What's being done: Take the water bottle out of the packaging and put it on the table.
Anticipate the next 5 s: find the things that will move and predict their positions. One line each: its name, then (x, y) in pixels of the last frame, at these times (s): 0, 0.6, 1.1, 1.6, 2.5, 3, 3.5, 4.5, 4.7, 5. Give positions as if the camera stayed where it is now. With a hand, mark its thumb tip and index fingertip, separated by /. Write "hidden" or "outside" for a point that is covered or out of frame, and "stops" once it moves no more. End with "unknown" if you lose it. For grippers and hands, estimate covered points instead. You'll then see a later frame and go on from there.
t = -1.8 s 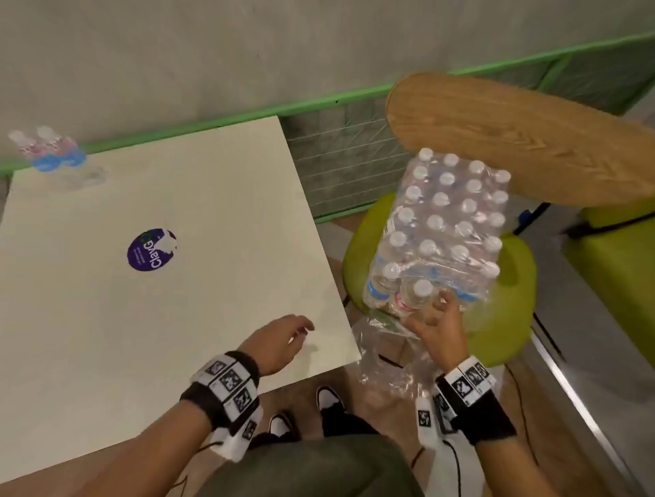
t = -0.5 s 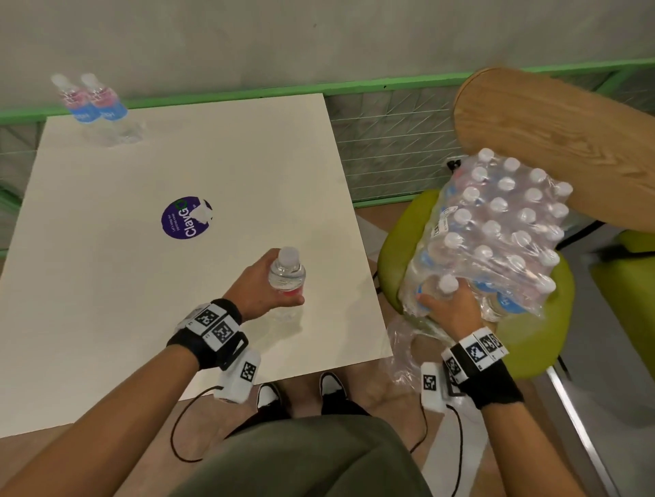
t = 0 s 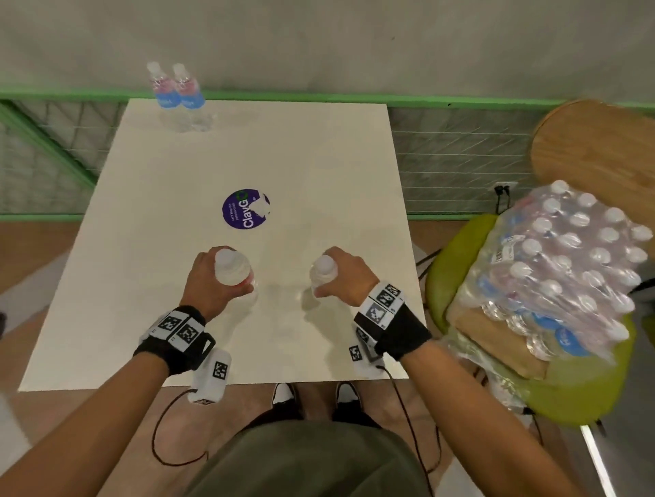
small clear water bottle: (233, 270) (163, 260) (177, 264) (170, 268) stops
small clear water bottle: (323, 273) (211, 253) (213, 256) stops
small clear water bottle: (606, 337) (606, 337) (606, 337) (606, 337) (606, 337) (606, 337) (598, 338) (470, 298) (438, 282) (311, 291)
small clear water bottle: (578, 312) (578, 312) (578, 312) (578, 312) (578, 312) (578, 312) (578, 312) (560, 330) (503, 347) (367, 297)
left hand: (257, 289)/(237, 264) (176, 275)/(153, 246) (185, 278)/(170, 250) (182, 289)/(148, 247) (516, 326)/(545, 305) (510, 323)/(533, 308) (514, 321)/(535, 308) (490, 312)/(482, 287) (452, 303)/(449, 275) (330, 308)/(323, 278)
right hand: (313, 294)/(322, 264) (198, 273)/(210, 244) (197, 273)/(210, 243) (222, 284)/(237, 253) (544, 323)/(576, 350) (562, 340)/(557, 348) (558, 334)/(557, 350) (537, 329)/(539, 338) (491, 358)/(503, 339) (362, 318)/(367, 286)

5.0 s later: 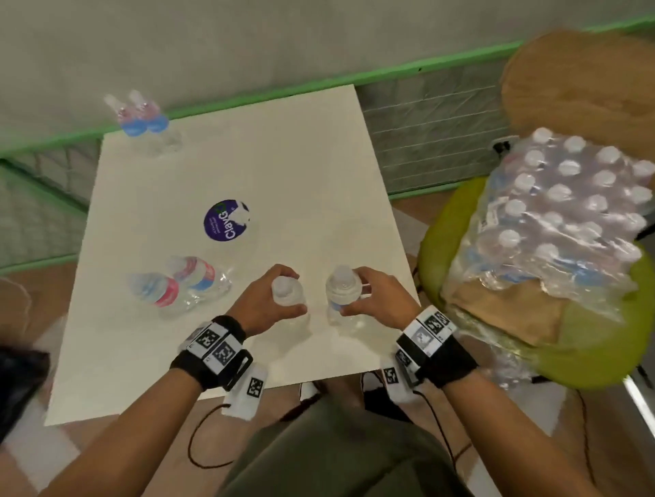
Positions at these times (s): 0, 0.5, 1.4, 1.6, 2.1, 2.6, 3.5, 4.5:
small clear water bottle: (288, 294) (162, 326) (154, 327) stops
small clear water bottle: (343, 292) (213, 297) (190, 304) stops
small clear water bottle: (538, 262) (538, 262) (538, 262) (538, 262) (504, 294) (439, 291) (253, 262) hidden
small clear water bottle: (499, 251) (499, 251) (499, 251) (499, 251) (499, 251) (499, 251) (329, 281) (255, 256)
left hand: (307, 309)/(296, 279) (176, 336)/(159, 309) (265, 346)/(259, 354) (370, 313)/(371, 314) (486, 315)/(494, 268) (443, 309)/(451, 278) (270, 282)/(256, 251) (229, 264)/(219, 225)
right hand: (341, 314)/(345, 280) (210, 318)/(215, 290) (325, 313)/(327, 310) (461, 299)/(464, 301) (495, 301)/(504, 282) (493, 278)/(489, 274) (329, 306)/(327, 266) (258, 273)/(265, 233)

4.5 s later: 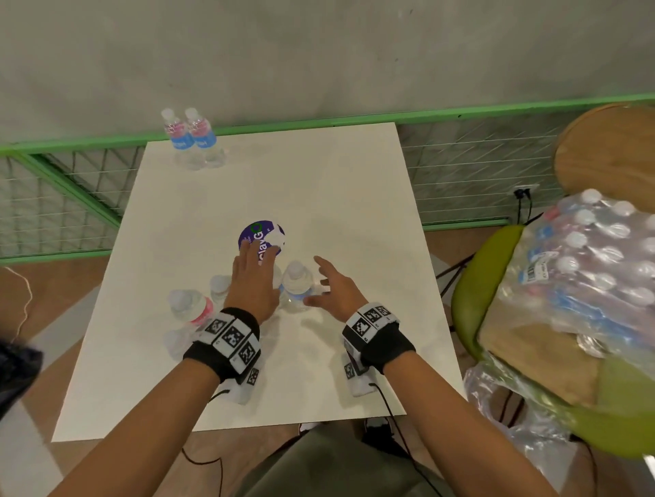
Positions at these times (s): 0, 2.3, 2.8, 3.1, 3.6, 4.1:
small clear water bottle: hidden (447, 307) (343, 328) (292, 330) (273, 315) hidden
small clear water bottle: hidden hidden (447, 352) (332, 327) (302, 314) (301, 314)
left hand: (277, 289)/(272, 250) (457, 332)/(460, 300) (356, 351)/(352, 312) (296, 347)/(298, 312) (278, 330)/(277, 297) (308, 320)/(310, 291)

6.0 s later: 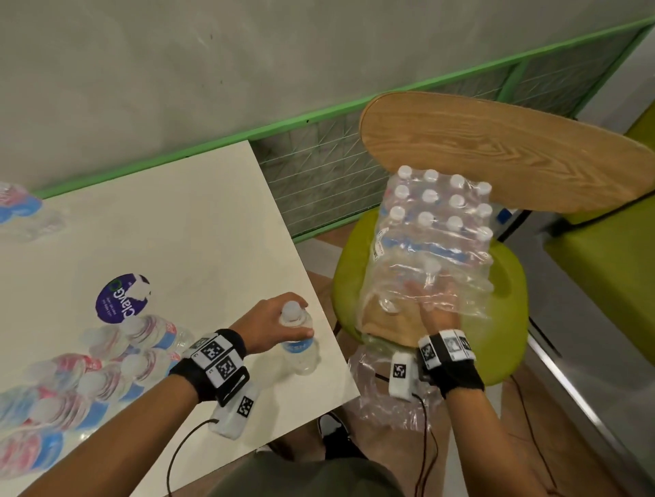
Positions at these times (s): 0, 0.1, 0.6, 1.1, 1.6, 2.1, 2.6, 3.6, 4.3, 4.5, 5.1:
small clear water bottle: (298, 334) (285, 339) (187, 408) (45, 487) (60, 472) stops
small clear water bottle: (420, 282) (414, 304) (257, 386) (121, 441) (108, 436) (102, 439) stops
small clear water bottle: (481, 243) (481, 243) (481, 243) (481, 243) (481, 243) (481, 243) (481, 243) (414, 302) (371, 325) (359, 329) (170, 404)
small clear water bottle: (451, 233) (451, 233) (451, 233) (451, 233) (451, 233) (451, 233) (451, 233) (451, 233) (448, 263) (417, 317) (232, 371)
left hand: (312, 332)/(308, 309) (301, 338)/(295, 314) (204, 422)/(202, 385) (70, 491)/(43, 465) (69, 481)/(40, 458) (52, 477)/(13, 459) (381, 341)/(393, 337) (422, 298)/(410, 293) (391, 327)/(387, 310) (377, 341)/(373, 319) (201, 399)/(183, 375)
right hand: (419, 302)/(410, 300) (409, 308)/(418, 306) (257, 416)/(246, 364) (108, 474)/(103, 420) (87, 470)/(87, 412) (116, 463)/(119, 419) (411, 316)/(413, 311) (407, 313)/(412, 311) (435, 323)/(430, 310) (404, 329)/(413, 321) (230, 397)/(233, 357)

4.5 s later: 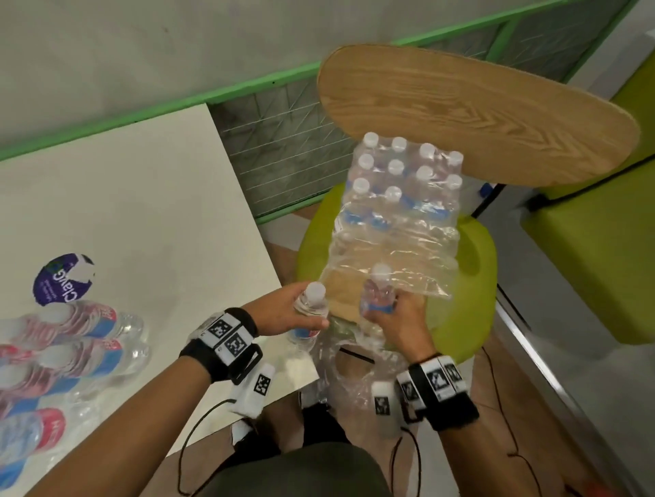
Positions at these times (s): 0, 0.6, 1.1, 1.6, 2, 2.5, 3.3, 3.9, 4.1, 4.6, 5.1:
small clear water bottle: (308, 314) (88, 401) (39, 424) (43, 418) (8, 431) hidden hidden hidden hidden hidden hidden
small clear water bottle: (378, 297) (173, 358) (139, 359) (129, 369) hidden hidden hidden hidden hidden hidden hidden
small clear water bottle: (388, 207) (388, 207) (388, 207) (388, 207) (388, 207) (388, 207) (314, 309) (298, 305) (248, 307) (149, 298) (131, 301)
small clear water bottle: (356, 201) (356, 201) (356, 201) (356, 201) (356, 201) (356, 201) (356, 201) (358, 292) (307, 341) (171, 325) (135, 339)
left hand: (329, 325)/(326, 302) (133, 391)/(113, 365) (93, 409)/(60, 386) (94, 410)/(58, 380) (137, 363)/(145, 351) (355, 287)/(367, 268) (332, 313)/(334, 287) (319, 315)/(314, 283) (267, 319)/(255, 288) (158, 318)/(157, 281) (136, 315)/(134, 281)
right hand: (363, 311)/(374, 302) (168, 387)/(174, 344) (135, 388)/(134, 345) (133, 394)/(134, 344) (295, 339)/(279, 347) (392, 289)/(385, 286) (371, 265)/(371, 259) (347, 294)/(361, 291) (305, 361)/(314, 320) (189, 343)/(183, 302) (161, 354)/(159, 306)

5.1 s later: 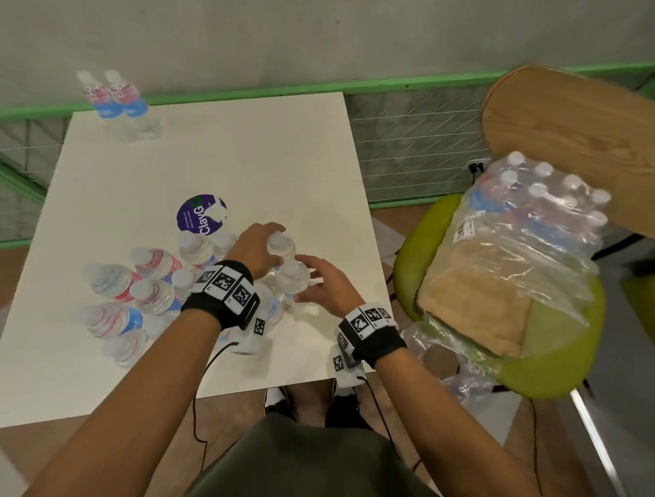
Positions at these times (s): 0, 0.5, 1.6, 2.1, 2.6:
small clear water bottle: (281, 247) (300, 248) hidden hidden hidden
small clear water bottle: (588, 229) (588, 229) (507, 272) (473, 282) (469, 292)
small clear water bottle: (560, 213) (560, 213) (560, 213) (560, 213) (517, 278)
left hand: (280, 260)/(282, 231) (438, 288)/(442, 289) (496, 273)/(472, 264) (500, 294)/(481, 281) (485, 316)/(478, 285)
right hand: (295, 299)/(297, 258) (455, 288)/(449, 287) unknown

